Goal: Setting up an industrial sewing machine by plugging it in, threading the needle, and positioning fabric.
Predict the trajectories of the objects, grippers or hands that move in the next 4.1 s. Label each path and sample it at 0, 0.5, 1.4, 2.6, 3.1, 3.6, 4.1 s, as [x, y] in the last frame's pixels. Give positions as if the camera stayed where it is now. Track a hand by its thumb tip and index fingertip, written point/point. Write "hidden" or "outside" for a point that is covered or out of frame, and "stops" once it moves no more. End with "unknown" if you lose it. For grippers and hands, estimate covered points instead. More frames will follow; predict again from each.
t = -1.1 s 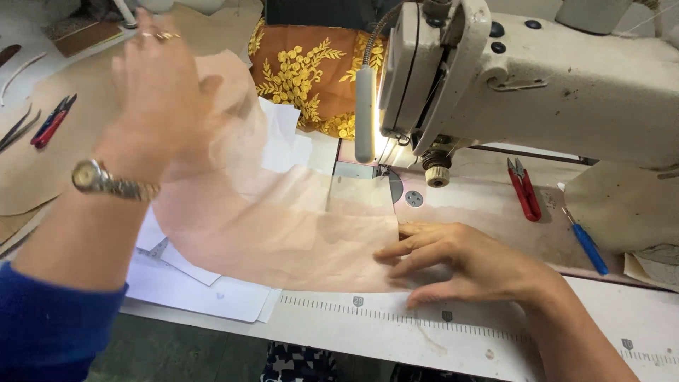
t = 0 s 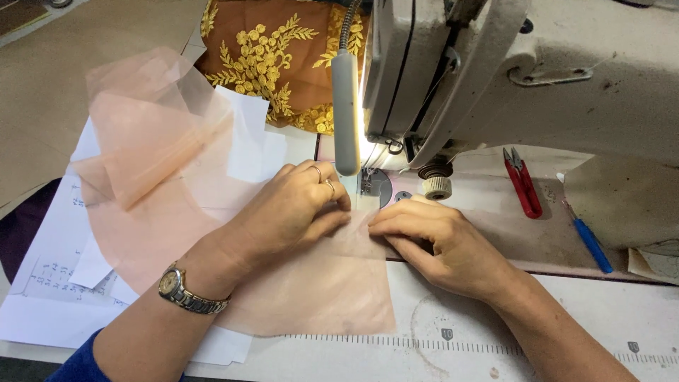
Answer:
sheer peach fabric piece: [217, 228] [231, 233] [227, 226] [227, 180] [228, 183] [237, 191] [277, 201]
left hand: [346, 217]/[340, 212] [238, 187]/[237, 159] [216, 183]/[211, 181] [152, 148]/[146, 153] [142, 158]/[136, 164] [179, 176]/[150, 144] [367, 310]/[366, 248]
right hand: [386, 233]/[366, 235] [425, 188]/[413, 183] [410, 220]/[381, 218] [399, 222]/[372, 208] [410, 226]/[377, 225] [419, 223]/[388, 224] [452, 242]/[432, 229]

